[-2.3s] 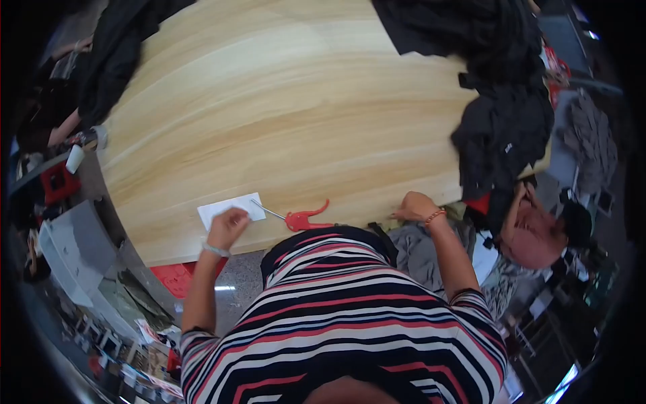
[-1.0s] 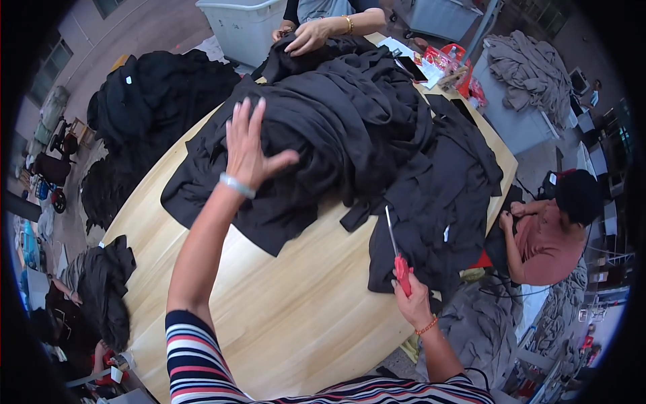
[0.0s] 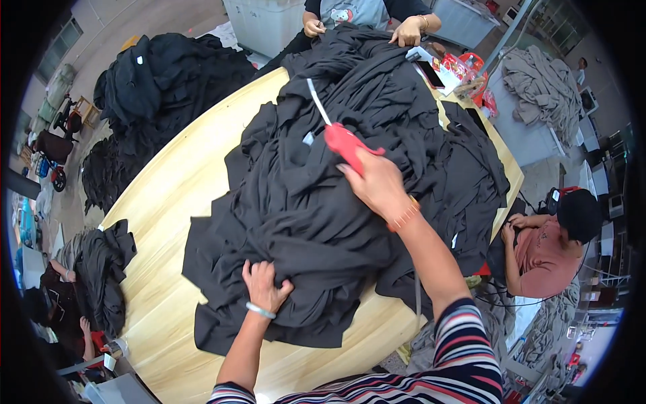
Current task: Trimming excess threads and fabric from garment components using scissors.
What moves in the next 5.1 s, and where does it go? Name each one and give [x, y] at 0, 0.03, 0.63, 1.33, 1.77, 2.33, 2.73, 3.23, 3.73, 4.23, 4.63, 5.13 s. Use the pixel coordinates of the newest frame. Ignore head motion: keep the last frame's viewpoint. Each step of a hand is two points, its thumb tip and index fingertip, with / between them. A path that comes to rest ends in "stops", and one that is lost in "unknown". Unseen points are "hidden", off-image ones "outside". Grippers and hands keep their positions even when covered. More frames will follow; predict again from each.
red air blow gun with metal nozzle: [345, 144] [336, 143] [332, 295] [309, 397] [366, 387] outside outside outside outside outside outside outside
pile of black garments: [303, 227] [303, 232] [273, 321] [255, 358] stops
black cardigan: hidden hidden hidden [274, 375] [286, 384] [284, 375] [270, 376] [286, 369] [282, 371] [275, 402] outside outside
left hand: [285, 281]/[276, 268] [281, 285]/[272, 273] [240, 351]/[232, 334] [243, 374]/[229, 360] [256, 385]/[251, 383] [234, 346]/[235, 346] [230, 346]/[224, 327] [240, 340]/[239, 337] [227, 357]/[228, 347] [216, 353]/[219, 350] outside/[194, 401] unknown
right hand: [345, 167]/[357, 161] [337, 170]/[348, 164] [332, 304]/[336, 292] outside/[319, 390] [370, 388]/[377, 378] outside outside/[310, 400] outside outside outside [306, 397]/[306, 393] outside/[214, 392]

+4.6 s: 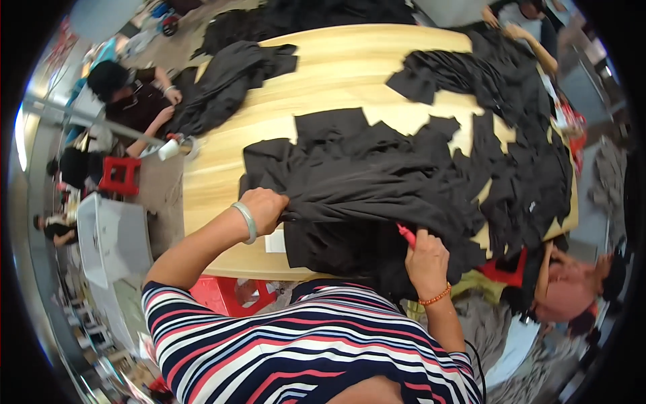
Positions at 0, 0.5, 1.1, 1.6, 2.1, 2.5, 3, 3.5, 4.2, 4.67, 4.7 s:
red air blow gun with metal nozzle: [407, 234] [343, 204] [394, 198] [454, 222] [516, 192] [562, 194] [448, 199] [452, 229] [464, 266] [423, 289] [423, 288]
black cardigan: [358, 197] [195, 233] [155, 194] [239, 180] stops
black cardigan: hidden hidden hidden [385, 217] [391, 172] [423, 200] [412, 191] [409, 197] [413, 221] [413, 213] [414, 211]
left hand: [281, 223]/[289, 197] [79, 285]/[68, 273] [115, 162]/[112, 142] [330, 184]/[325, 174] [273, 138]/[269, 116] [263, 136]/[265, 122] [383, 209]/[384, 185] [394, 181]/[391, 165] [396, 225]/[394, 222] [378, 224]/[378, 227] [378, 225]/[376, 225]
right hand: [412, 241]/[419, 234] [369, 218]/[354, 178] [398, 209]/[398, 183] [435, 233]/[444, 229] [494, 211]/[496, 199] [537, 214]/[542, 203] [433, 228]/[452, 210] [457, 244]/[462, 237] [461, 281]/[473, 276] [429, 302]/[433, 285] [430, 301]/[434, 284]

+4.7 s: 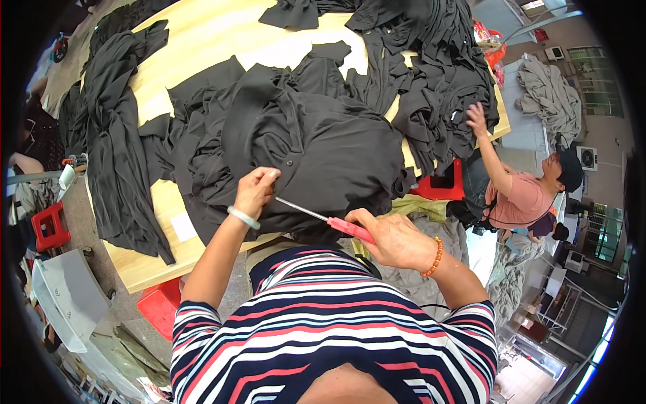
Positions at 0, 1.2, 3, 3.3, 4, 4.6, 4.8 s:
red air blow gun with metal nozzle: [346, 227] [361, 183] [349, 139] [338, 145] [266, 201] [298, 180] [273, 167]
black cardigan: [313, 146] [304, 156] hidden [67, 203] [104, 177] stops
black cardigan: hidden hidden hidden [252, 146] [259, 154] [274, 152] [265, 144]
left hand: [275, 173]/[274, 174] [232, 160]/[219, 159] unknown
right hand: [360, 240]/[357, 220] [366, 196]/[359, 178] [351, 147]/[343, 134] [338, 155]/[332, 142] [279, 217]/[283, 206] [303, 193]/[305, 179] [285, 180]/[289, 168]

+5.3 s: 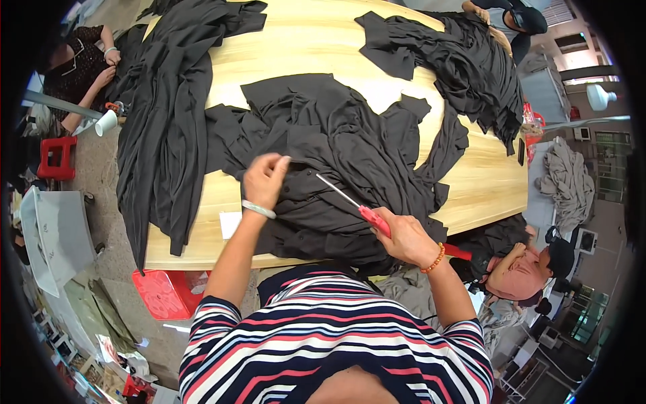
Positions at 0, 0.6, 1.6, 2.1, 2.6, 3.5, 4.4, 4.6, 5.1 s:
red air blow gun with metal nozzle: [372, 218] [398, 195] [393, 193] [397, 189] [403, 191] [431, 200] [534, 220] [489, 236] [425, 242]
black cardigan: [338, 172] [371, 183] [409, 226] [142, 210] [63, 198] [203, 162] stops
black cardigan: hidden hidden hidden hidden [332, 183] [376, 169] [448, 180] [395, 181] [367, 196]
left hand: [288, 160]/[282, 159] [250, 141]/[240, 146] [182, 145]/[189, 134] unknown
right hand: [375, 231]/[375, 216] [393, 207]/[398, 188] [392, 204]/[395, 187] [397, 201]/[398, 183] [402, 203]/[402, 188] [424, 208]/[434, 189] [516, 220]/[526, 200] [483, 245]/[484, 223] [426, 253]/[425, 234]

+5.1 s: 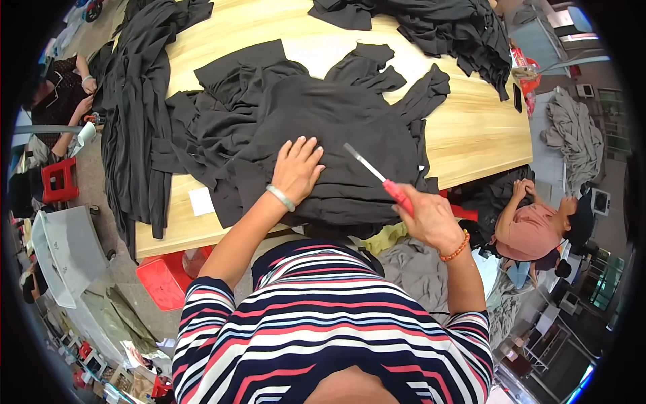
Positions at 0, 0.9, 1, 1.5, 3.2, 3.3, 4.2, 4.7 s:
red air blow gun with metal nozzle: [398, 195] [365, 191] [383, 186] [304, 188] [366, 143] [364, 145] [427, 118] [392, 165]
black cardigan: [333, 151] [337, 147] [334, 150] [327, 152] hidden hidden [136, 126] [136, 126]
black cardigan: hidden hidden hidden hidden [282, 156] [282, 156] [311, 134] [316, 161]
left hand: [320, 167]/[320, 147] [308, 158]/[304, 133] [313, 162]/[307, 139] [263, 172]/[244, 140] unknown
right hand: [400, 207]/[398, 185] [372, 205]/[366, 183] [386, 200]/[383, 179] [323, 195]/[320, 186] [364, 153]/[361, 131] [361, 157]/[360, 133] [420, 130]/[423, 113] [393, 174]/[391, 155]

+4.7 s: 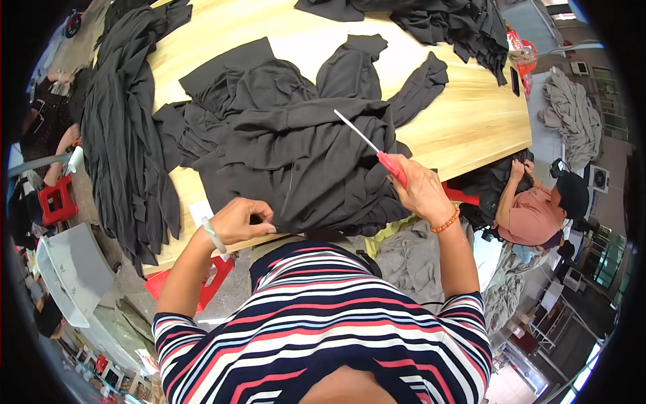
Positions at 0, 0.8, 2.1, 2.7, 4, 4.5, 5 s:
red air blow gun with metal nozzle: [391, 167] [375, 202] [358, 174] [382, 167] [348, 148] [353, 107] [392, 156]
black cardigan: [313, 167] [319, 147] [303, 147] [294, 131] [121, 155] stops
black cardigan: hidden hidden hidden hidden [273, 181] [316, 160] [316, 156]
left hand: [271, 227]/[269, 209] [278, 141]/[280, 141] [262, 201]/[259, 185] [213, 133]/[218, 116] [81, 109]/[84, 99] [270, 169]/[278, 144] [272, 160]/[268, 150]
right hand: [393, 176]/[389, 156] [384, 213]/[372, 195] [364, 185]/[353, 165] [380, 177]/[377, 154] [341, 169]/[343, 136] [364, 126]/[363, 104] [388, 169]/[392, 152]

